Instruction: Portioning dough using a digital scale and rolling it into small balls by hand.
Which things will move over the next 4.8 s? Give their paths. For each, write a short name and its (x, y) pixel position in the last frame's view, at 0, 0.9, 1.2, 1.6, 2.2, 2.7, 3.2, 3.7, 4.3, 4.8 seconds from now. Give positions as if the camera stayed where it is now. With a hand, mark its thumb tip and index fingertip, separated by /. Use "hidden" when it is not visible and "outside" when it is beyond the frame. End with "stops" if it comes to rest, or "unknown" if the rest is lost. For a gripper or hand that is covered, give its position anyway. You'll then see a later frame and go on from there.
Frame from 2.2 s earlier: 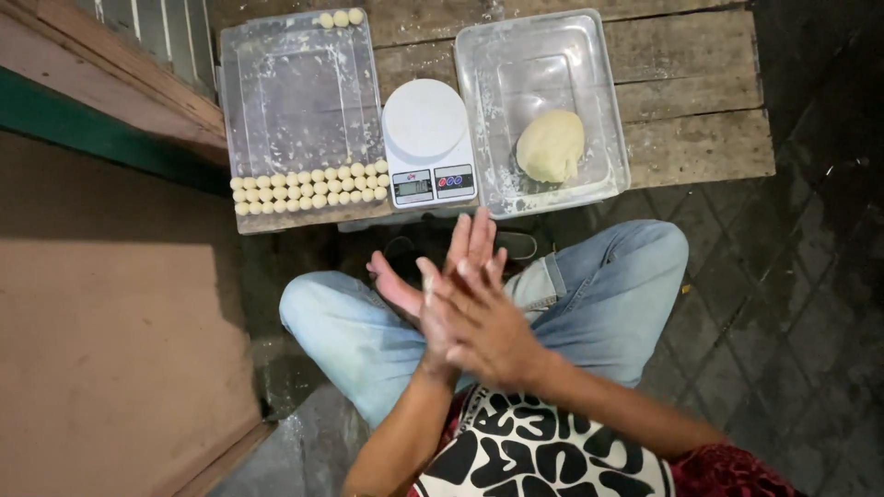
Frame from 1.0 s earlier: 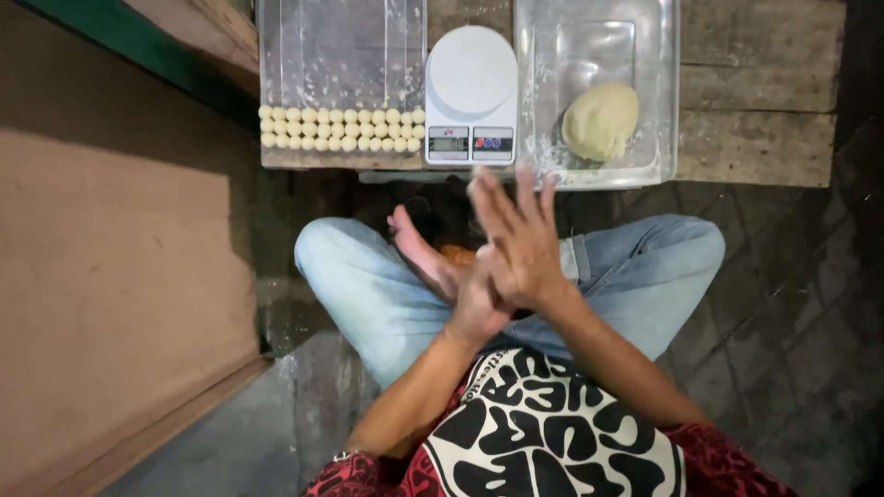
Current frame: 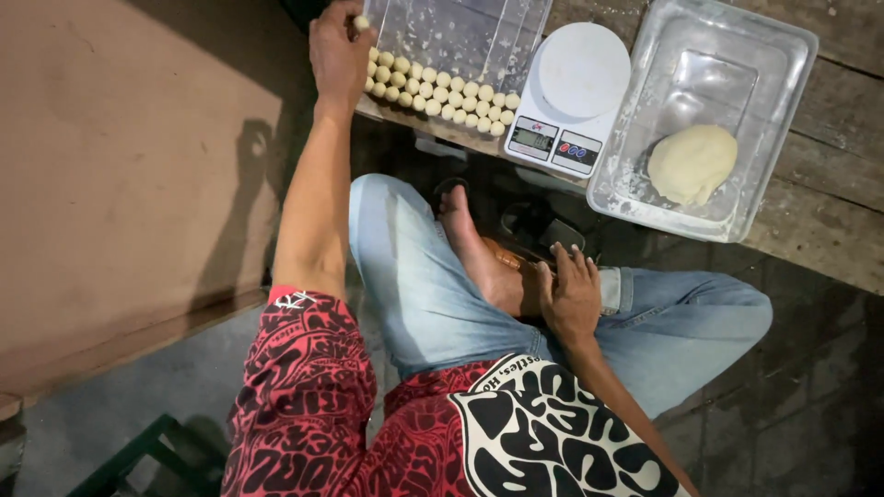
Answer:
large lump of yellow dough: (692, 164) (692, 164) (692, 164) (692, 164) (697, 145) (701, 125) (704, 106) (674, 169) (682, 142) (699, 98)
left hand: (369, 33)/(361, 14) (362, 26)/(359, 18) (418, 89)/(422, 73) (615, 234)/(632, 217) (629, 232)/(630, 226) (621, 235)/(630, 228) (635, 228)/(627, 234) (617, 222)/(622, 212) (622, 232)/(627, 227) (627, 221)/(634, 218)
right hand: (543, 267)/(559, 246) (547, 267)/(557, 251) (556, 265)/(564, 248) (651, 222)/(685, 202) (658, 137)/(690, 116) unknown

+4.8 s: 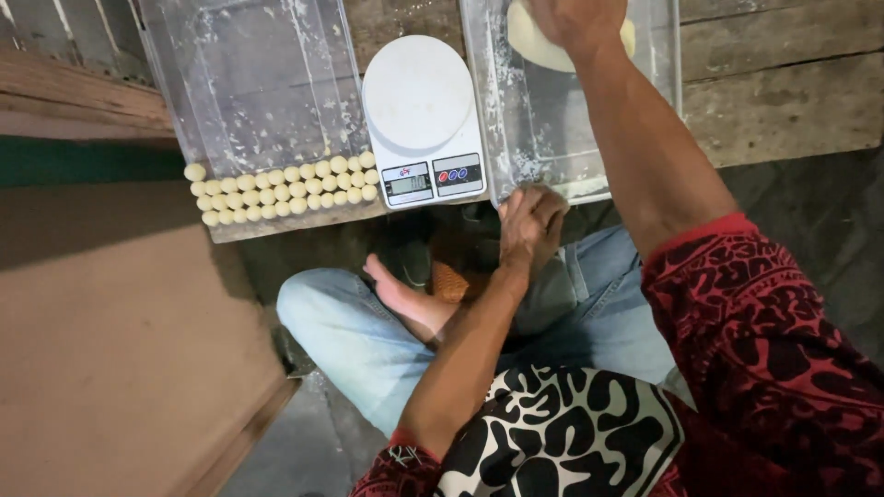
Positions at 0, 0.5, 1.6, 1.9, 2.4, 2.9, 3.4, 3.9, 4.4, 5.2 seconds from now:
large lump of yellow dough: (569, 34) (568, 42) (588, 93) (613, 111) (593, 160) (604, 113) (597, 130) (591, 93) (581, 85) (590, 148)
left hand: (559, 211)/(563, 208) (555, 217)/(562, 210) (557, 226)/(557, 225) (547, 221)/(562, 208) (548, 217)/(551, 220) (553, 229)/(559, 220) (550, 205)/(556, 208) (558, 218)/(562, 215) (558, 219)/(567, 214) (556, 208)/(560, 211)
right hand: (516, 8)/outside outside (577, 116)/(617, 72) (622, 126)/(650, 116) (568, 197)/(595, 135) (586, 134)/(643, 101) (597, 155)/(644, 102) (534, 126)/(561, 60) (580, 22)/(587, 38) (588, 190)/(571, 157)

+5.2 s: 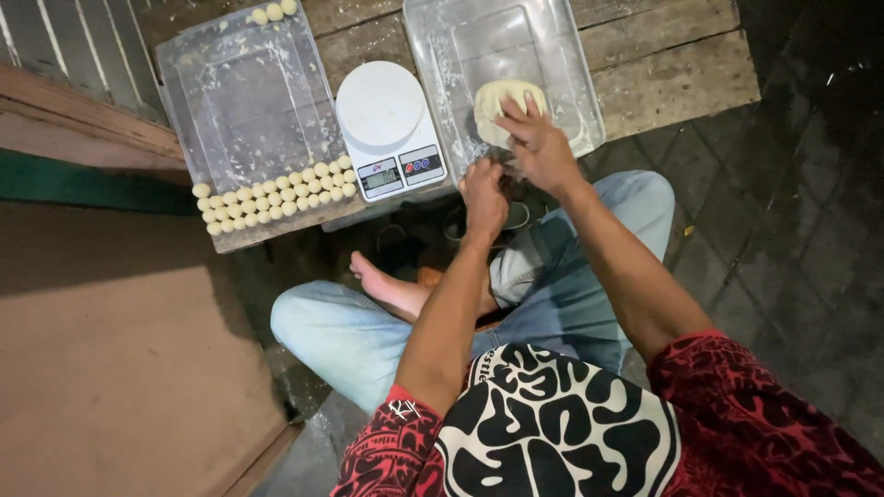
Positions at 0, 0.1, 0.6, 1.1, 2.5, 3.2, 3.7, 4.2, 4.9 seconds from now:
left hand: (500, 173)/(505, 178) (514, 177)/(513, 175) (520, 132)/(505, 107) (511, 135)/(509, 113) (371, 119)/(360, 108) (496, 152)/(478, 132) (493, 148)/(487, 142) (446, 151)/(443, 144) (358, 112)/(354, 110)
right hand: (518, 148)/(496, 122) (539, 131)/(525, 116) (512, 144)/(532, 111) (513, 141)/(522, 106) (535, 150)/(538, 132) (516, 152)/(525, 132) (504, 167)/(506, 132) (505, 173)/(507, 129) (510, 176)/(507, 161)

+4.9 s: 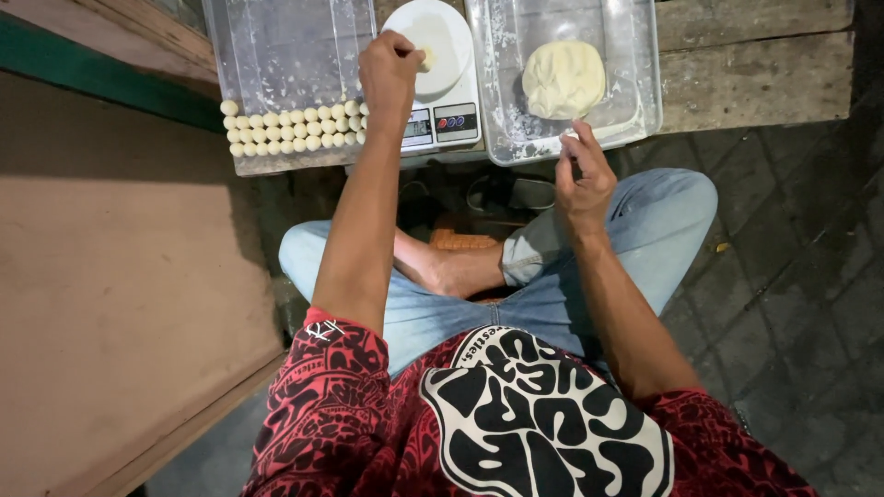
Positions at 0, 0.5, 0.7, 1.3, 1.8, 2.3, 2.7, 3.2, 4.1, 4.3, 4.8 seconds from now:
small dough ball: (424, 58) (424, 58) (424, 58) (424, 58) (453, 87) (481, 114) (498, 192) (493, 206) hidden hidden hidden
left hand: (417, 55)/(413, 52) (391, 61)/(390, 59) (462, 173)/(460, 176) (465, 186)/(464, 179) (438, 70)/(433, 44) (478, 126)/(471, 112) (502, 204)/(498, 186) (483, 203)/(490, 199) (466, 191)/(513, 175) (486, 225)/(520, 219) (447, 212)/(397, 204)
right hand: (563, 156)/(565, 139) (547, 180)/(546, 160) (509, 197)/(509, 187) (505, 192)/(506, 193) (509, 197)/(509, 188) (510, 185)/(521, 161) (501, 195)/(502, 184) (497, 210)/(499, 192) (460, 264)/(453, 214) (478, 236)/(474, 162) (430, 298)/(422, 218)

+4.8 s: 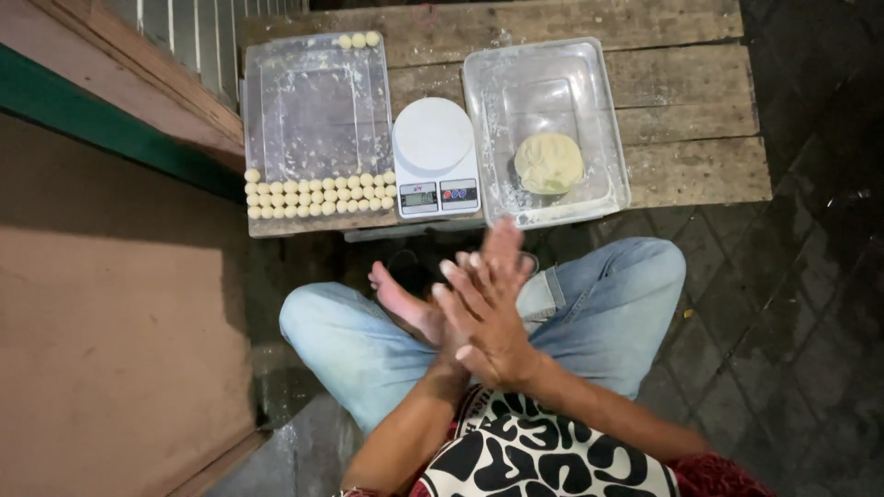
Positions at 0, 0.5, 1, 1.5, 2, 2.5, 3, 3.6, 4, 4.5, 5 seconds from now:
small dough ball: hidden hidden hidden (462, 276) (326, 211) (245, 179) (261, 174) (245, 170) (251, 177) (259, 184) (259, 184)
left hand: (451, 275)/(404, 268) (496, 303)/(510, 283) (418, 264)/(474, 229) (441, 237)/(461, 244) (339, 215)/(328, 202) (248, 184)/(243, 172) (243, 193)/(241, 169) (247, 174)/(242, 167) (255, 174)/(248, 176) (233, 165)/(224, 151) (509, 247)/(509, 216)
right hand: (447, 347)/(443, 273) (477, 301)/(459, 241) (438, 341)/(427, 275) (491, 261)/(481, 189) (596, 255)/(601, 233) (598, 245)/(598, 228) (598, 244)/(598, 228) (599, 243)/(598, 228) (601, 243)/(599, 228) (602, 243)/(602, 228) (585, 223)/(590, 214)

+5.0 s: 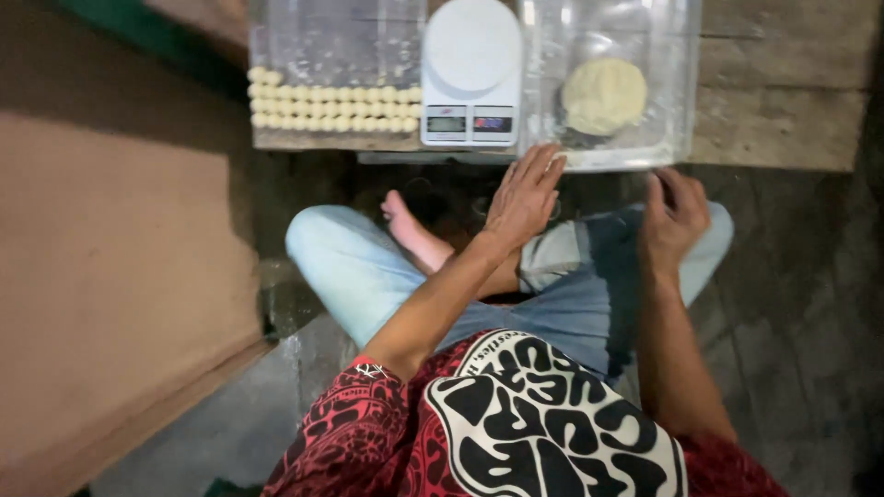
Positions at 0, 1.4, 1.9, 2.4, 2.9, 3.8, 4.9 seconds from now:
small piece of dough: hidden (616, 157) (607, 184) (596, 166) (504, 61) (485, 60) (499, 48)
left hand: (552, 193)/(559, 157) (572, 167)/(578, 156) (569, 170)/(577, 155) (598, 181)/(592, 151) (504, 74)/(495, 60) (520, 247)/(518, 237) (523, 232)/(525, 230)
right hand: (649, 178)/(658, 168) (611, 157)/(624, 150) (608, 183)/(616, 174) (641, 178)/(626, 152) (642, 180)/(616, 163) (548, 203)/(549, 196) (495, 64)/(502, 59)

